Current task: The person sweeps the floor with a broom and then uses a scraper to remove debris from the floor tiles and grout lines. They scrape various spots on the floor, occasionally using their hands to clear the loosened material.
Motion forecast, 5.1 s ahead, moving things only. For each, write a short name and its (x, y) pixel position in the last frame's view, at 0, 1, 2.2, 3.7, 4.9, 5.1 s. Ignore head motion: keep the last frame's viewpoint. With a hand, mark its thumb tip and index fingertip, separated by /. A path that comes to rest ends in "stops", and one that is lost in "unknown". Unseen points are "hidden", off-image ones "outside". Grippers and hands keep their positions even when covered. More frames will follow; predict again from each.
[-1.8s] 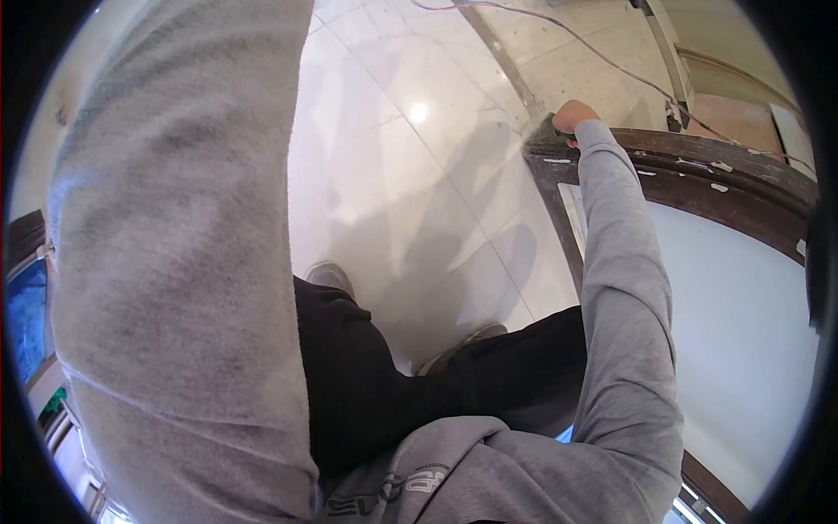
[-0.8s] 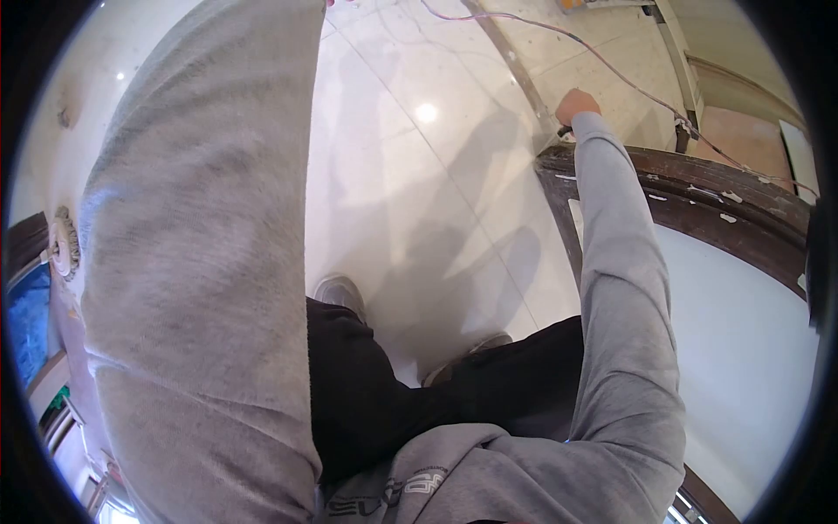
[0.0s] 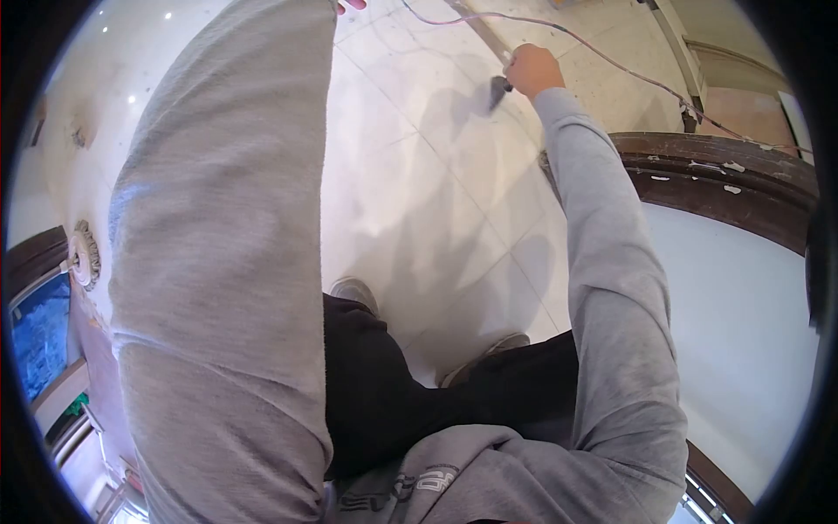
metal scraper with dark handle: (500, 89) (483, 93) hidden hidden (511, 120) (510, 115)
right hand: (518, 68)/(522, 69) (500, 115)/(498, 103) unknown

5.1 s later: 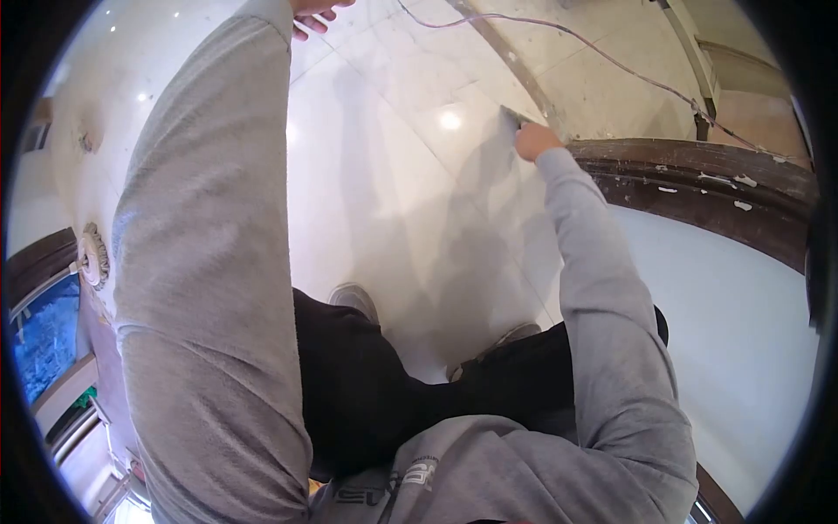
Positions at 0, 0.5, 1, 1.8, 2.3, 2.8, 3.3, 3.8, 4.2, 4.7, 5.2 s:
metal scraper with dark handle: (515, 119) (514, 92) (499, 99) (503, 89) (512, 77) (550, 127) (535, 116) (549, 109) (490, 39) (497, 88) (476, 62)
left hand: outside/(334, 3) (273, 72)/(246, 63) (305, 104)/(246, 71) stops
right hand: (523, 132)/(523, 130) (513, 111)/(515, 111) (500, 110)/(504, 106) (498, 100)/(509, 93) (505, 89)/(517, 84) (562, 137)/(555, 125) (534, 135)/(540, 117) (562, 99)/(564, 98) (500, 45)/(504, 31) (506, 96)/(508, 80) (478, 69)/(482, 58)

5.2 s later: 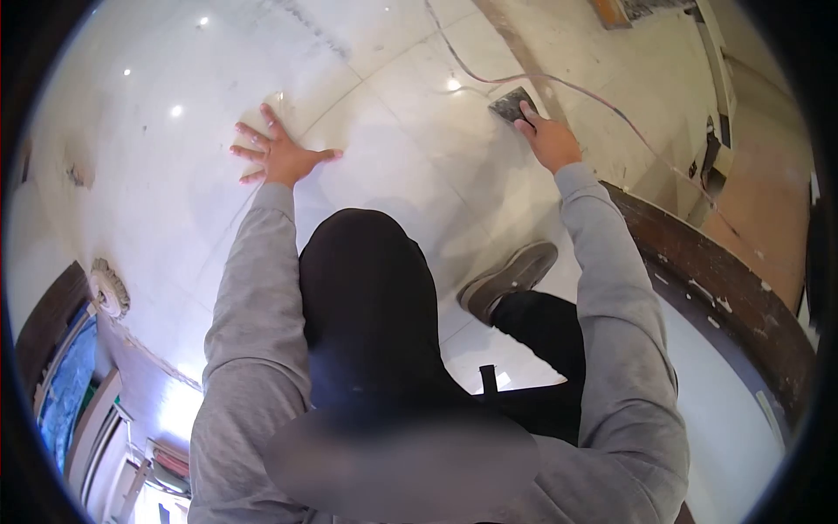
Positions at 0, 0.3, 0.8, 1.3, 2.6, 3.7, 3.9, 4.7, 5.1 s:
metal scraper with dark handle: (516, 109) (508, 92) (516, 114) (504, 88) (492, 71) (478, 54) (477, 57) (470, 29) (475, 77)
right hand: (517, 121)/(522, 102) (512, 104)/(515, 86) (517, 124)/(521, 107) (501, 99)/(510, 87) (487, 83)/(499, 71) (466, 61)/(491, 58) (468, 59)/(493, 54) (460, 38)/(486, 35) (470, 86)/(485, 72)

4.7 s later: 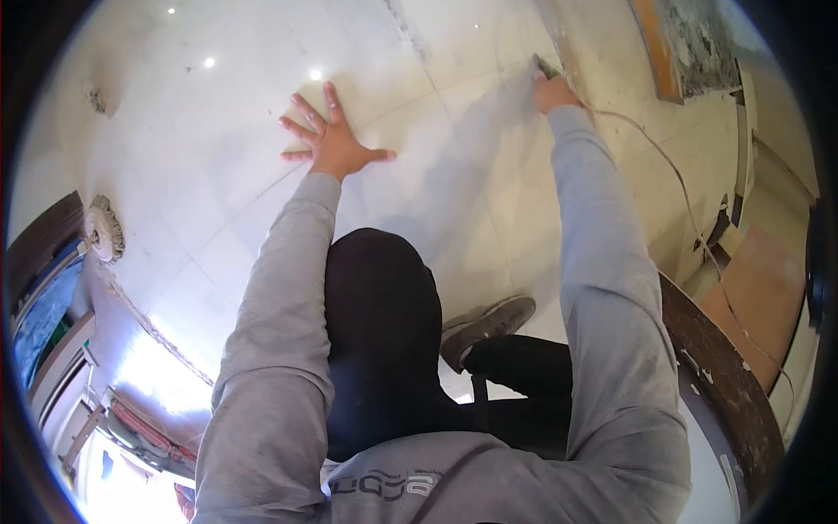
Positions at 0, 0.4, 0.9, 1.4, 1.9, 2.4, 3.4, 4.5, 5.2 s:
metal scraper with dark handle: (546, 69) (542, 120) (521, 139) (503, 164) (500, 102) (497, 104) (499, 62) (465, 58) (454, 77)
right hand: (536, 76)/(558, 79) (537, 128)/(551, 116) (514, 146)/(528, 127) (496, 175)/(512, 153) (487, 117)/(509, 103) (486, 109)/(508, 97) (495, 68)/(514, 65) (449, 70)/(475, 55) (445, 77)/(462, 62)

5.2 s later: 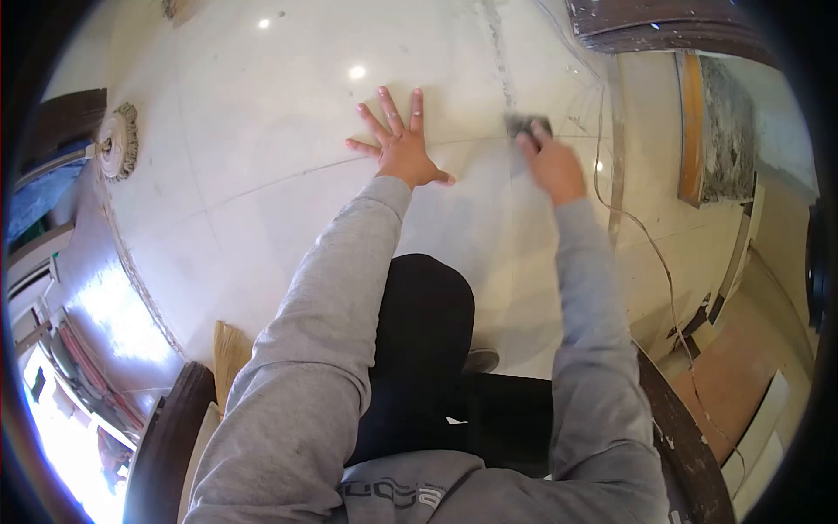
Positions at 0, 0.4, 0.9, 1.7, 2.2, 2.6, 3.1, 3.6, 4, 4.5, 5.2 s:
metal scraper with dark handle: (530, 131) (521, 146) (575, 128) (575, 157) (551, 237) (610, 272) (549, 301) (555, 271) (541, 286) (464, 242) (395, 226)
right hand: (525, 129)/(540, 120) (515, 158)/(529, 136) (568, 132)/(582, 125) (574, 172)/(587, 153) (544, 256)/(558, 231) (610, 297)/(619, 255) (547, 325)/(560, 289) (560, 295)/(573, 256) (546, 306)/(558, 276) (483, 272)/(474, 238) (400, 233)/(399, 207)

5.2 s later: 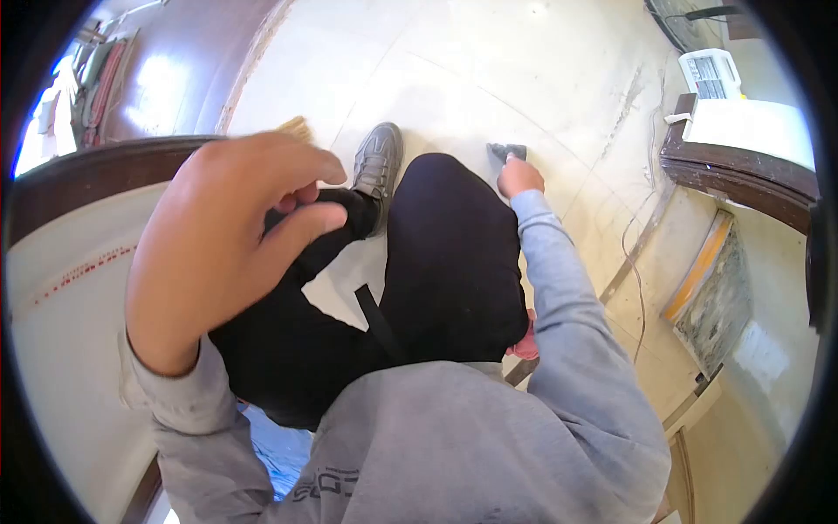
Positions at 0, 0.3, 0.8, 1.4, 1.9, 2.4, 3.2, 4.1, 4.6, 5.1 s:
metal scraper with dark handle: (507, 156) (508, 157) (515, 129) (477, 88) (463, 106) (494, 182) (468, 189) (538, 161) (540, 169) (544, 149)
left hand: (321, 213)/(321, 176) (304, 188)/(315, 117) (323, 229)/(320, 124) (295, 250)/(282, 147) (284, 257)/(276, 157) (269, 250)/(253, 162) (291, 255)/(270, 166) (342, 267)/(332, 160) (399, 291)/(413, 173) (430, 311)/(474, 191)
right hand: (510, 159)/(515, 150) (513, 159)/(517, 149) (508, 144)/(515, 131) (471, 102)/(481, 94) (460, 113)/(473, 96) (490, 200)/(493, 178) (468, 208)/(470, 187) (533, 176)/(539, 167) (536, 178)/(541, 172) (536, 161)/(540, 157)

